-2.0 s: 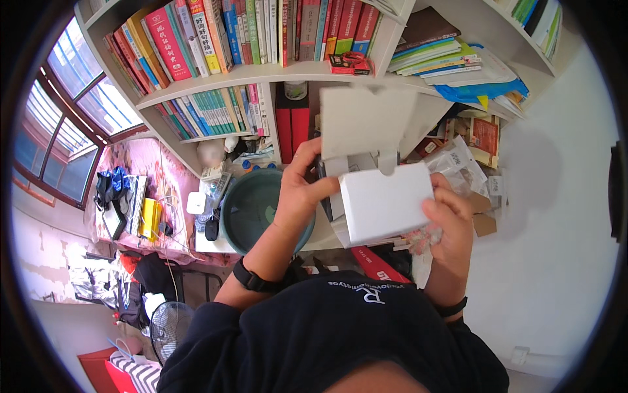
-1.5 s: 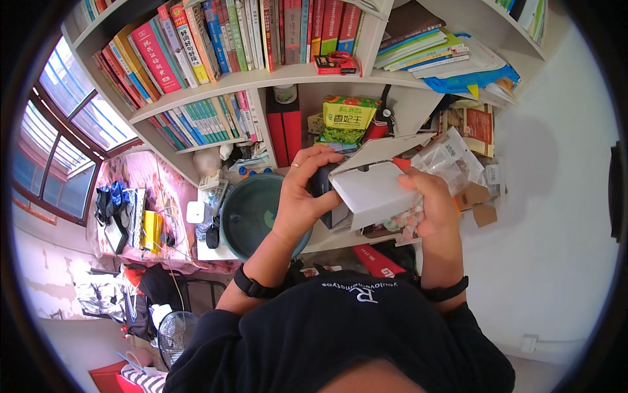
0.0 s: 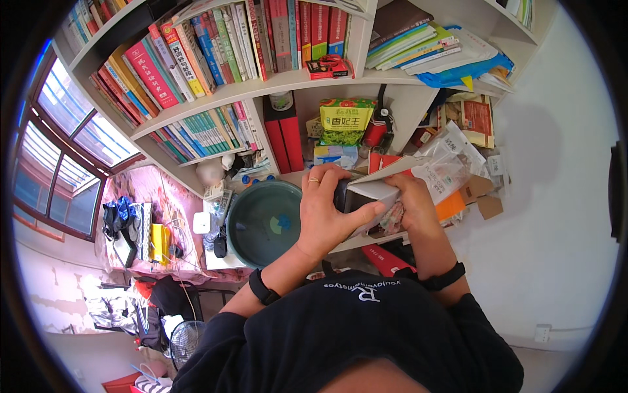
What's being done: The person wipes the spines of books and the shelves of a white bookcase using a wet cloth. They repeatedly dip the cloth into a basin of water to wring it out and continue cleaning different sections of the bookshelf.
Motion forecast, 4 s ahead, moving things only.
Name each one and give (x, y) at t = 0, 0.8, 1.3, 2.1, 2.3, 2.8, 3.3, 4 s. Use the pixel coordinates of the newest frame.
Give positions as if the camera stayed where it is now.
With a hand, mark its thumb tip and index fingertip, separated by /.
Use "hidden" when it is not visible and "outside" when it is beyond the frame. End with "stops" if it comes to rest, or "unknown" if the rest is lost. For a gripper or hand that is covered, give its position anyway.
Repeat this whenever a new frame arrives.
small white and black camera box: (368, 197) (357, 197) (352, 192) (351, 186) (358, 208) (360, 208) (360, 203) (351, 182)
green and pink cloth: (391, 218) (404, 218) (396, 176) (386, 159) (369, 142) (375, 159) (397, 184) (428, 164)
left hand: (373, 207)/(348, 180) (334, 177)/(340, 180) (335, 170)/(336, 177) (342, 171)/(346, 168) (352, 190)/(359, 180) (350, 194)/(356, 179) (334, 177)/(344, 173) (338, 181)/(326, 160)
right hand: (393, 172)/(384, 178) (396, 171)/(384, 190) (392, 159)/(389, 155) (355, 169)/(354, 150) (346, 163)/(340, 146) (374, 152)/(370, 148) (391, 173)/(388, 161) (411, 161)/(409, 142)

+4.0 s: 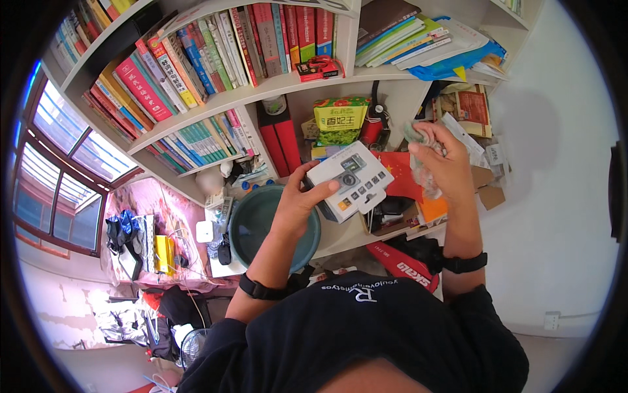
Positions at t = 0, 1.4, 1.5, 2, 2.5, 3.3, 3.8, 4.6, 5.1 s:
small white and black camera box: (348, 182) (342, 175) (366, 172) (347, 193) (339, 161) (363, 195) (375, 173) stops
green and pink cloth: (423, 159) (382, 161) (351, 157) (367, 163) (376, 163) (366, 231) (395, 214) (281, 232) (275, 234)
left hand: (334, 182)/(321, 162) (350, 204)/(313, 147) (354, 205)/(317, 146) (336, 202)/(320, 159) (321, 164)/(330, 160) (356, 201)/(344, 200) (317, 232)/(320, 234) (271, 246)/(265, 241) (274, 241)/(274, 244)
right hand: (405, 158)/(403, 139) (384, 150)/(381, 133) (344, 175)/(343, 156) (366, 147)/(354, 140) (385, 154)/(382, 141) (369, 207)/(369, 202) (400, 194)/(397, 199) (294, 226)/(293, 222) (283, 234)/(283, 233)

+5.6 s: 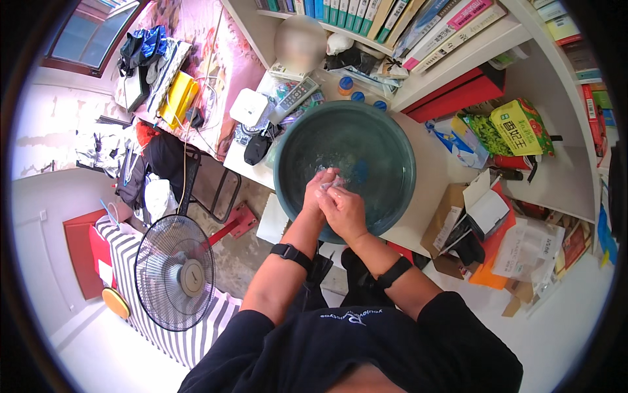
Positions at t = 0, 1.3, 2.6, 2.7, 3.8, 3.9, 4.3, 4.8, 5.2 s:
green and pink cloth: (332, 184) (336, 190) (342, 201) (345, 199) (357, 197) (359, 197) (352, 192) (363, 193) (372, 202)
left hand: (331, 169)/(334, 168) (336, 170)/(341, 177) (343, 178)/(343, 186) (339, 177)/(345, 186) (342, 178)/(365, 189) (350, 185)/(369, 194) (368, 211)/(356, 209) (371, 203)/(374, 214) (376, 215)/(371, 214)
right hand: (322, 191)/(325, 191) (336, 181)/(341, 191) (344, 185)/(346, 194) (353, 180)/(356, 189) (368, 175)/(356, 173) (367, 173)/(353, 170) (348, 181)/(343, 175) (365, 163)/(351, 164) (357, 158)/(350, 167)

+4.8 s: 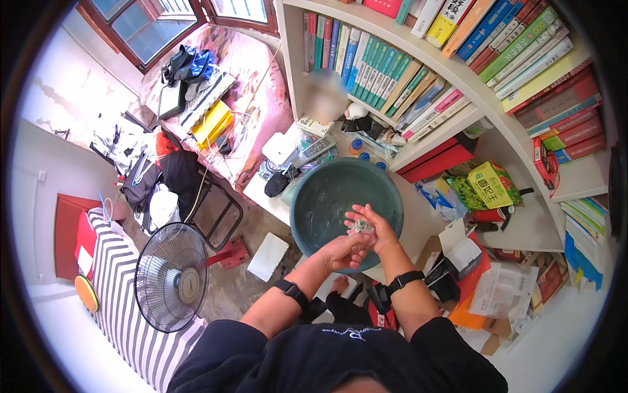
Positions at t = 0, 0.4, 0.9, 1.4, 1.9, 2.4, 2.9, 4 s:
green and pink cloth: (361, 229) (368, 235) (358, 233) (369, 232) (361, 236) (357, 232) (358, 229) (381, 230)
left hand: (367, 236)/(368, 246) (370, 245)/(366, 245) (363, 239)/(353, 236) (370, 232)/(370, 244) (370, 246)/(360, 245) (358, 234)/(353, 233) (356, 233)/(351, 229) (335, 195)/(335, 193)
right hand: (366, 206)/(354, 207) (360, 200)/(354, 207) (362, 203)/(360, 209) (381, 203)/(358, 194) (357, 195)/(355, 207) (368, 201)/(362, 210) (374, 207)/(368, 213) (380, 231)/(384, 217)

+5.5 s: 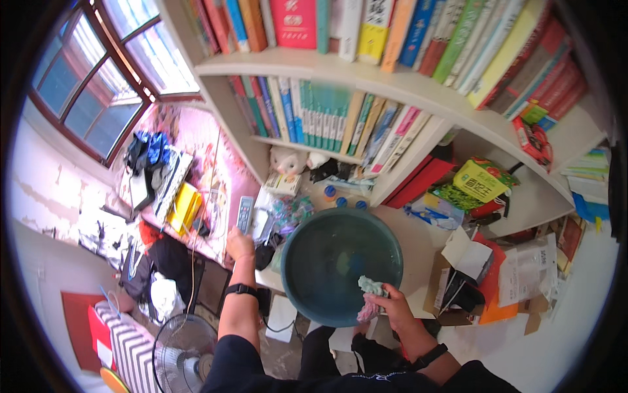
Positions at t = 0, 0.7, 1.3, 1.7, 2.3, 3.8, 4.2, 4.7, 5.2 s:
green and pink cloth: (371, 297) (383, 274) (523, 274) (548, 290) (561, 316) (589, 279) hidden hidden hidden
grey remote control: (244, 215) (248, 235) stops
left hand: (244, 236)/(239, 232) (366, 286)/(365, 266) (507, 305)/(515, 279) (539, 245)/(539, 245) (553, 292)/(562, 275) unknown
right hand: (370, 297)/(370, 287) (387, 282)/(387, 266) (527, 286)/(532, 256) (578, 283)/(574, 277) (577, 331)/(581, 317) unknown

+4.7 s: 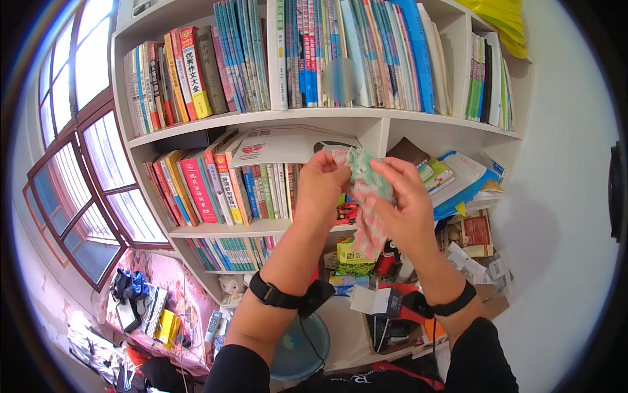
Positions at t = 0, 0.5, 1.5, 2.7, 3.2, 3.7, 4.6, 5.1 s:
green and pink cloth: (367, 192) (311, 44) (290, 44) (248, 114) (250, 119) (253, 123) (222, 116) (208, 61)
left hand: (349, 163)/(346, 158) (283, 80)/(283, 67) (190, 327)/(196, 320) (203, 150)/(208, 146) (69, 276)/(81, 258) (65, 130)/(80, 122) (196, 132)/(191, 131) (205, 130)/(194, 128)
right hand: (380, 192)/(381, 162) (326, 32)/(318, 13) (295, 41)/(290, 27) (250, 116)/(246, 115) unknown

